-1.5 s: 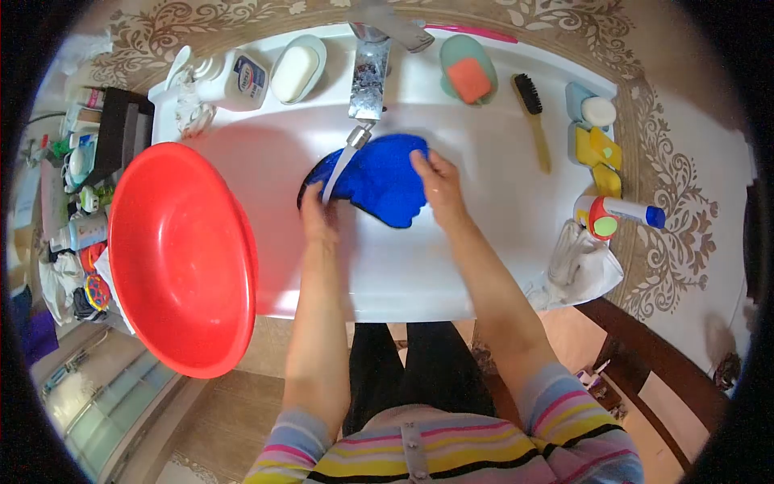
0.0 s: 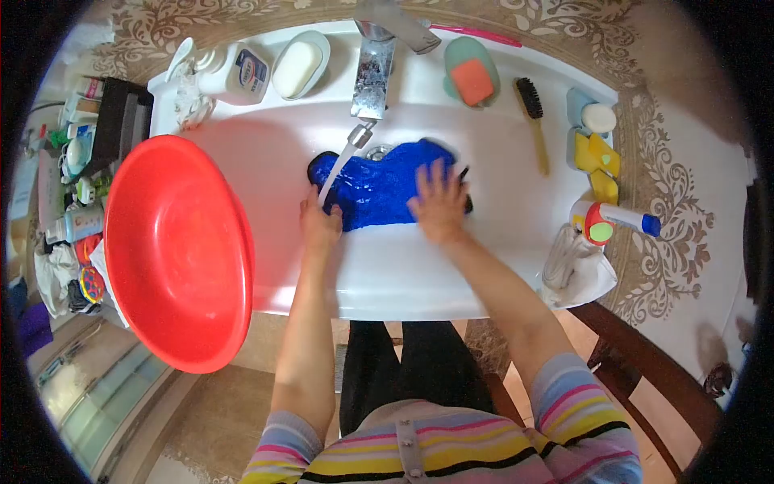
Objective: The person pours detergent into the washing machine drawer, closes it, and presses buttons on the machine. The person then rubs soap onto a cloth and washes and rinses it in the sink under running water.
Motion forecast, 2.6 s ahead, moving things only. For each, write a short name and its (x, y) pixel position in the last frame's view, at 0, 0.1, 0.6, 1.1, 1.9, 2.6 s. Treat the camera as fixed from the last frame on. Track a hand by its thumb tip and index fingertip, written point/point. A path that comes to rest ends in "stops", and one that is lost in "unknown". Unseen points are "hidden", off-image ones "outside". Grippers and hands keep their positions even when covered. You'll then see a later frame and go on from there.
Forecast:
blue cloth with black trim: (385, 189) (369, 194) (327, 200) (348, 204) (367, 185) (358, 191)
left hand: (337, 207)/(318, 185) (335, 206)/(316, 188) (317, 170)/(338, 163) (319, 170)/(335, 162) (318, 176)/(312, 168) (311, 184)/(312, 171)
right hand: (408, 206)/(414, 174) (400, 218)/(393, 191) (317, 237)/(323, 222) (322, 170)/(326, 144) (425, 174)/(429, 175) (388, 174)/(383, 174)

